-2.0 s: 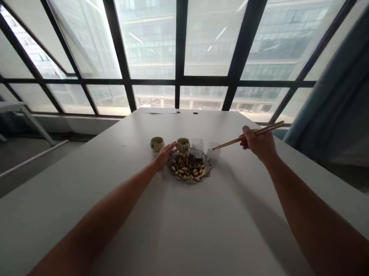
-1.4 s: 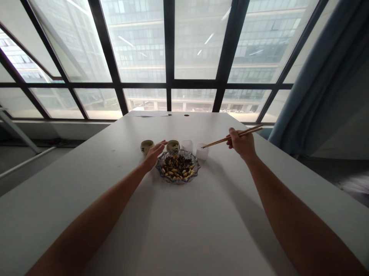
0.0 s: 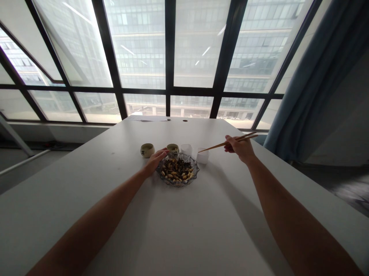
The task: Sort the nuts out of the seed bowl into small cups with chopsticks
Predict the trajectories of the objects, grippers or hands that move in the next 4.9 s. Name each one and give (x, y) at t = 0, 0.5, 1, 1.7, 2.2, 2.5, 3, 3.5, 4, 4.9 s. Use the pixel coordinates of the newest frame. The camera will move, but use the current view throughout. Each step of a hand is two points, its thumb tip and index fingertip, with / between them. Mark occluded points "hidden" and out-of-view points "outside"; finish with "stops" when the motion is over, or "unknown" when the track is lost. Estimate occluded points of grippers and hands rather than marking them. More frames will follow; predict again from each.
pair of wooden chopsticks: (228, 143) (212, 146) (210, 150) (215, 146) (213, 146) (207, 151) (207, 150) (208, 147) (208, 148) (201, 146)
left hand: (167, 152)/(170, 152) (167, 153)/(170, 152) (168, 154)/(171, 152) (155, 146)/(155, 142) (153, 155)/(144, 142) (153, 158)/(148, 145) (153, 159)/(150, 145) (154, 159)/(150, 145) stops
right hand: (225, 137)/(226, 142) (205, 137)/(210, 146) (198, 146)/(208, 155) (207, 136)/(213, 147) (212, 136)/(214, 145) (208, 143)/(210, 149) (208, 141)/(211, 147) (207, 137)/(209, 147) (207, 138)/(209, 147) (197, 139)/(196, 147)

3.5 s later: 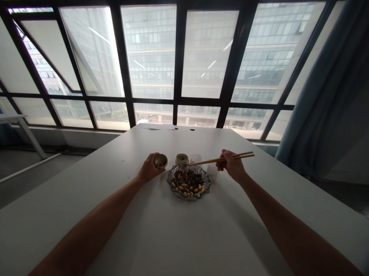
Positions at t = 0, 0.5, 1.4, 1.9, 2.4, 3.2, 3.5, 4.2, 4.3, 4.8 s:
pair of wooden chopsticks: (221, 159) (221, 160) (214, 158) (208, 169) (208, 169) (218, 157) (220, 157) stops
right hand: (220, 149)/(221, 159) (220, 150)/(222, 159) (211, 151)/(209, 158) (201, 162)/(207, 172) (201, 161)/(205, 171) (218, 147)/(216, 157) (221, 147)/(220, 155) stops

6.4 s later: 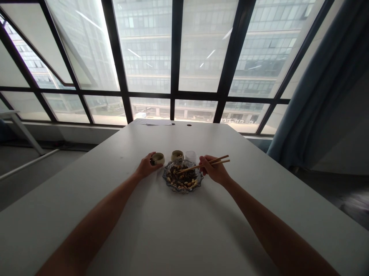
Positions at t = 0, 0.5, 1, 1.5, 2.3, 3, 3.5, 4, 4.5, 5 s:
pair of wooden chopsticks: (204, 166) (195, 165) (203, 158) (198, 162) (195, 162) (208, 156) (203, 163) (210, 154) (212, 153) (214, 152)
right hand: (200, 156)/(201, 166) (188, 161)/(193, 169) (198, 149)/(199, 159) (193, 155)/(195, 163) (191, 158)/(193, 165) (208, 147)/(208, 155) (198, 155)/(201, 164) (211, 144)/(210, 154) (214, 143)/(215, 151) (215, 141)/(215, 150)

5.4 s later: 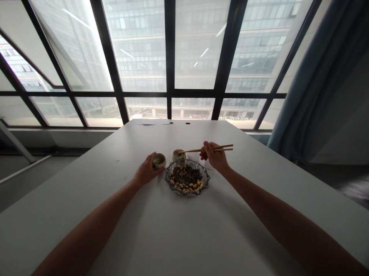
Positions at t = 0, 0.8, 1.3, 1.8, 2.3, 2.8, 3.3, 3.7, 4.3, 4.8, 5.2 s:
pair of wooden chopsticks: (208, 150) (210, 148) (210, 155) (203, 156) (210, 151) (218, 144) (219, 143) (224, 140) (218, 143) (213, 147) (210, 154)
right hand: (204, 142)/(202, 150) (207, 141)/(205, 149) (204, 146)/(206, 156) (199, 148)/(200, 157) (207, 141)/(207, 152) (219, 133)/(217, 143) (221, 131)/(220, 141) (226, 128)/(226, 138) (222, 131)/(219, 141) (214, 136)/(210, 147) (205, 144)/(207, 155)

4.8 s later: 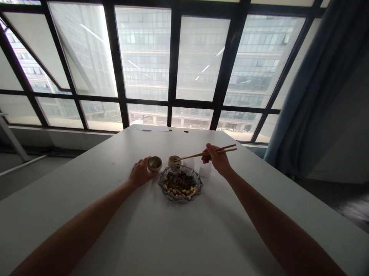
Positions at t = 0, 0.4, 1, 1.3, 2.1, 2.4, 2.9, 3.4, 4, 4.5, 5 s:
pair of wooden chopsticks: (207, 153) (203, 160) (201, 162) (203, 159) (206, 159) (204, 160) (200, 161) (207, 156) (218, 149) (226, 149) (227, 150)
left hand: (156, 171)/(152, 159) (156, 171)/(151, 159) (157, 170)/(152, 158) (156, 170)/(151, 158) (156, 170)/(151, 158) (156, 170)/(152, 158) (156, 170)/(152, 158) (156, 170)/(152, 158) (156, 169)/(149, 158) (183, 161)/(180, 148) (189, 164)/(189, 151)
right hand: (208, 144)/(204, 153) (199, 150)/(201, 161) (194, 156)/(197, 164) (200, 149)/(201, 160) (201, 148)/(203, 159) (198, 151)/(201, 161) (197, 153)/(198, 162) (208, 144)/(208, 154) (219, 138)/(217, 148) (228, 138)/(225, 148) (229, 139)/(226, 149)

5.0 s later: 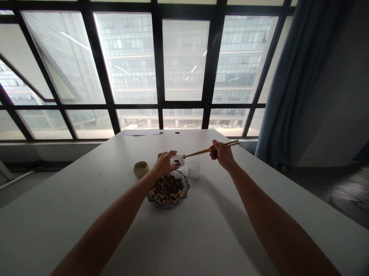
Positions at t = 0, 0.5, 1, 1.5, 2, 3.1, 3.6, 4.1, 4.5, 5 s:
pair of wooden chopsticks: (212, 150) (208, 150) (202, 156) (195, 164) (196, 161) (196, 158) (203, 153) (201, 155) (204, 152) (195, 158)
left hand: (177, 167)/(177, 153) (178, 167)/(178, 154) (181, 167)/(178, 158) (157, 171)/(157, 170) (156, 176)/(157, 172) stops
right hand: (212, 139)/(211, 148) (208, 141)/(206, 150) (198, 146)/(200, 156) (185, 162)/(193, 168) (189, 154)/(195, 162) (191, 150)/(195, 158) (201, 143)/(204, 151) (196, 147)/(200, 155) (200, 144)/(202, 152) (187, 152)/(193, 160)

